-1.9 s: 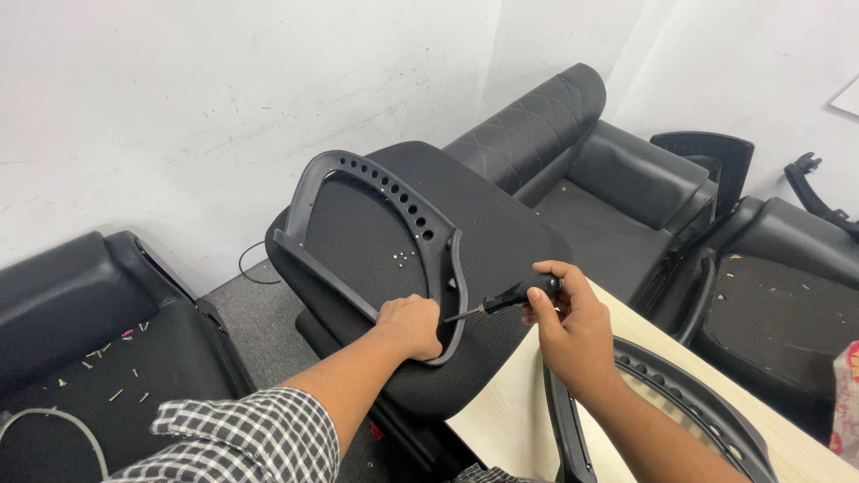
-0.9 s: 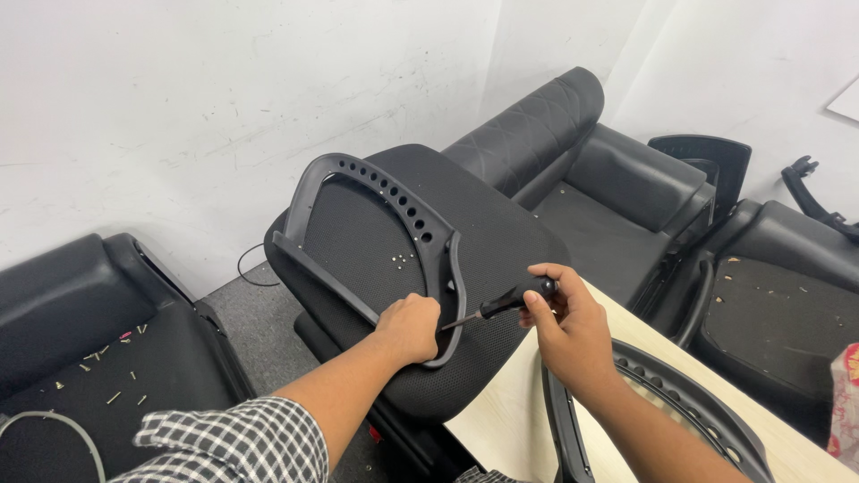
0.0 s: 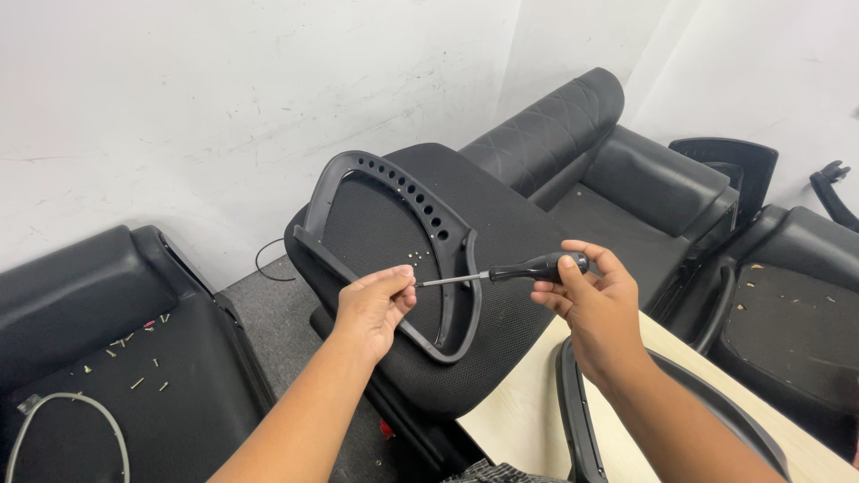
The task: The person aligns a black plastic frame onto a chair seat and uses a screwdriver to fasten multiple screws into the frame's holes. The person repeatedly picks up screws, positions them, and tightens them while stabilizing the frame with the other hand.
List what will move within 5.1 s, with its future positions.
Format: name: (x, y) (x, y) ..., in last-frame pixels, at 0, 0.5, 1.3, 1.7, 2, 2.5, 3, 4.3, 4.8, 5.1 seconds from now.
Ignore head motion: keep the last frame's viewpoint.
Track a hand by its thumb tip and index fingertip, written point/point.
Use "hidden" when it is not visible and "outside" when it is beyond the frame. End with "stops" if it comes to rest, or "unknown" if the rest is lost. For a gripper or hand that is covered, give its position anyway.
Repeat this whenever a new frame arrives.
black-handled screwdriver: (507, 272) (506, 258) (504, 256) (504, 256) (504, 256) (503, 258) (503, 259) (466, 276) (466, 284) (464, 284)
small screw: (415, 283) (414, 269) (409, 265) (409, 264) (409, 264) (409, 265) (409, 268) (379, 293) stops
left hand: (409, 270)/(409, 268) (406, 269)/(408, 271) (397, 264)/(404, 262) (398, 263)/(404, 262) (398, 264)/(404, 264) (397, 265)/(404, 267) (397, 270)/(404, 269) (369, 293)/(375, 294) stops
right hand: (567, 259)/(561, 248) (575, 246)/(567, 237) (573, 245)/(564, 232) (570, 246)/(562, 235) (570, 248)/(562, 237) (571, 249)/(562, 236) (569, 250)/(560, 236) (505, 267)/(496, 258) (509, 267)/(498, 275) (505, 256)/(495, 284)

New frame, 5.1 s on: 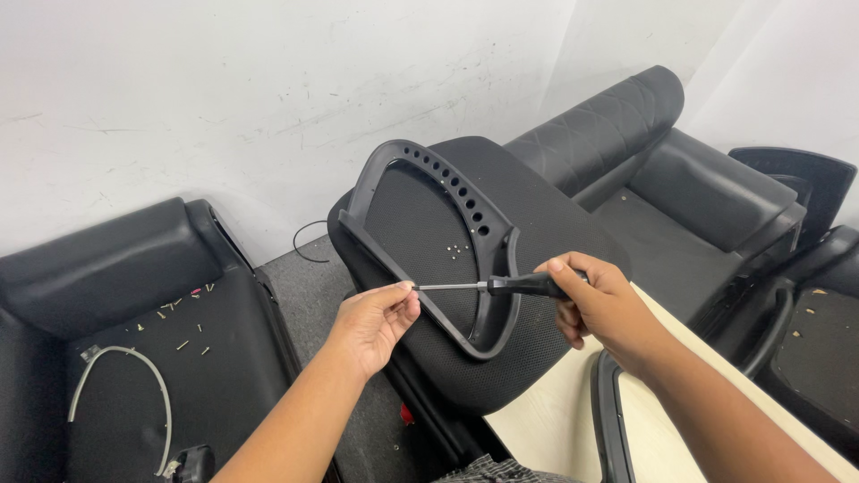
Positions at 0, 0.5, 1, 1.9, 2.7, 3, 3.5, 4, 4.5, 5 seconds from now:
black-handled screwdriver: (503, 284) (518, 272) (527, 264) (536, 238) (482, 236) (463, 239) (458, 235) (449, 237) stops
black plastic frame with holes: (471, 209) (471, 209) (471, 209) (471, 209) (462, 203) (451, 200) (446, 197) (432, 187) stops
small screw: (416, 288) (431, 289) (440, 290) (469, 253) hidden hidden hidden hidden hidden hidden
left hand: (406, 284)/(409, 287) (422, 283)/(422, 287) (434, 286)/(438, 288) (406, 293)/(394, 295) (441, 314)/(409, 296) (434, 349)/(412, 311) (415, 340)/(414, 315) (421, 349)/(413, 314) (418, 349)/(416, 317) (414, 345)/(416, 319)
right hand: (549, 259)/(535, 287) (558, 253)/(555, 245) (570, 242)/(572, 223) (558, 231)/(566, 214) (491, 242)/(493, 231) (472, 232)/(470, 230) (470, 223)/(464, 211) (443, 211)/(463, 210) (450, 207)/(460, 203) (445, 207)/(464, 211)

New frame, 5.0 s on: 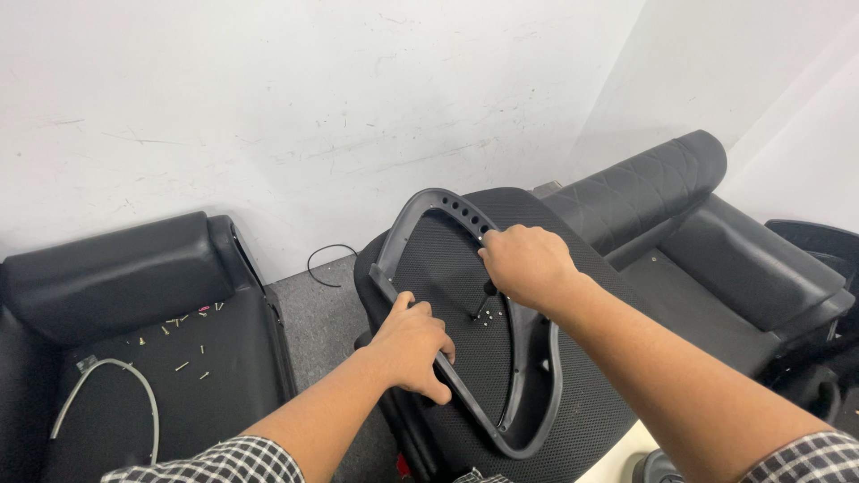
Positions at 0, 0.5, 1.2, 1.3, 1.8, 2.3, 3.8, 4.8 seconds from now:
black-handled screwdriver: (489, 288) (482, 288) (481, 296) (486, 291) (486, 289) (496, 284) (524, 291) (527, 345)
black plastic frame with holes: (478, 233) (475, 231) (474, 226) (477, 225) (479, 229) (482, 232) (498, 257) (501, 256)
left hand: (437, 397)/(440, 366) (441, 404)/(442, 364) (457, 413)/(441, 363) (454, 415)/(440, 363) (455, 412)/(437, 365) (456, 406)/(438, 363) (461, 407)/(434, 364) (468, 376)/(471, 308)
right hand: (486, 255)/(504, 260) (495, 275)/(493, 274) (466, 248)/(487, 256) (478, 253)/(491, 251) (484, 261)/(498, 256) (504, 262)/(506, 250) (536, 280)/(545, 278) (539, 355)/(555, 363)

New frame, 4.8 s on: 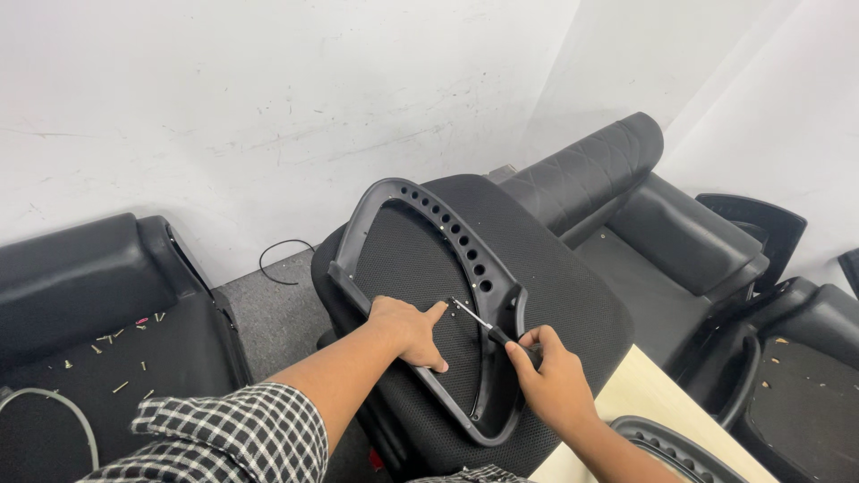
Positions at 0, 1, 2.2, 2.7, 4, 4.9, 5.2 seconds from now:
black-handled screwdriver: (498, 334) (499, 333) (497, 347) (488, 376) (503, 318) (490, 320) (500, 329)
black plastic frame with holes: (466, 247) (464, 247) (467, 243) (466, 243) (510, 252) (508, 248) (513, 244)
left hand: (441, 372)/(439, 301) (438, 366)/(441, 298) (399, 299)/(377, 249) (410, 326)/(394, 326) (468, 386)/(389, 349) (462, 349)/(435, 363) (462, 364)/(451, 353)
right hand: (511, 343)/(525, 349) (513, 348)/(524, 350) (508, 368)/(522, 359) (493, 415)/(500, 404) (525, 343)/(532, 325) (511, 353)/(520, 335) (521, 359)/(533, 348)

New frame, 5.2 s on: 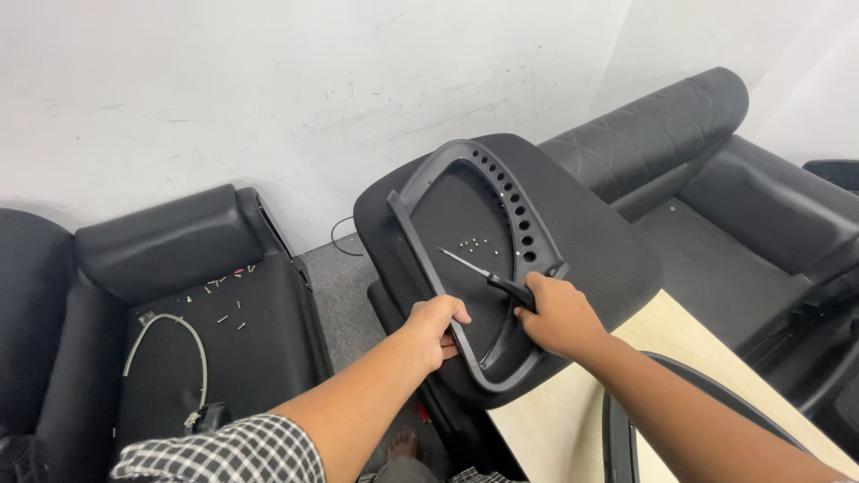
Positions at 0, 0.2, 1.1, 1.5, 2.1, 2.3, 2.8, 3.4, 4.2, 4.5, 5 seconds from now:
black-handled screwdriver: (499, 282) (515, 281) (501, 298) (518, 288) (553, 271) (557, 267) (547, 258) (540, 249) (518, 239) (517, 226) (516, 217)
black plastic frame with holes: (517, 205) (518, 208) (517, 216) (513, 217) (524, 219) (525, 223) (523, 222) (522, 223) (515, 224) stops
left hand: (465, 314)/(460, 307) (482, 273)/(470, 280) (455, 291)/(448, 304) (449, 314)/(436, 317) (413, 297)/(408, 296) (428, 296)/(390, 256) (476, 344)/(491, 312) (476, 343)/(483, 325) (478, 345)/(475, 329) stops
right hand: (517, 309)/(531, 300) (532, 314)/(544, 308) (518, 327)/(526, 318) (528, 307)/(527, 282) (558, 278)/(565, 267) (559, 270)/(569, 258) (550, 251)/(563, 231) (540, 243)/(550, 226) (509, 234)/(510, 213) (508, 217)/(520, 198) (503, 225)/(518, 208)

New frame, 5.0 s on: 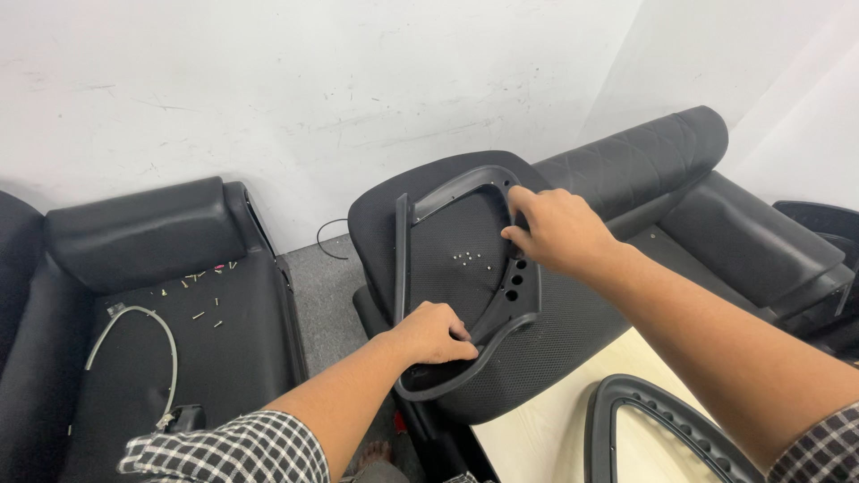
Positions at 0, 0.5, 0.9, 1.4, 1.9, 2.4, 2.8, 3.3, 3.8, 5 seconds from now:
black-handled screwdriver: (519, 228) (499, 254) (502, 253) (504, 256) (516, 252) (514, 251) (507, 251) (484, 250) (499, 233) (511, 267)
black plastic frame with holes: (517, 231) (511, 234) (514, 236) (516, 234) (517, 237) (519, 235) (506, 241) (506, 241) (506, 241) (516, 250)
left hand: (471, 356)/(466, 340) (472, 355)/(465, 339) (475, 363)/(471, 340) (493, 372)/(483, 343) (494, 379)/(481, 345) (497, 388)/(481, 345) (491, 272)/(476, 244) (501, 266)/(496, 268) (510, 256)/(512, 254) (490, 310)/(480, 290)
right hand: (506, 234)/(522, 220) (470, 233)/(498, 233) (497, 240)/(495, 238) (491, 235)/(508, 238) (487, 228)/(527, 231) (495, 213)/(510, 207) (504, 237)/(501, 233) (471, 244)/(484, 231) (495, 239)/(493, 217) (499, 242)/(523, 244)

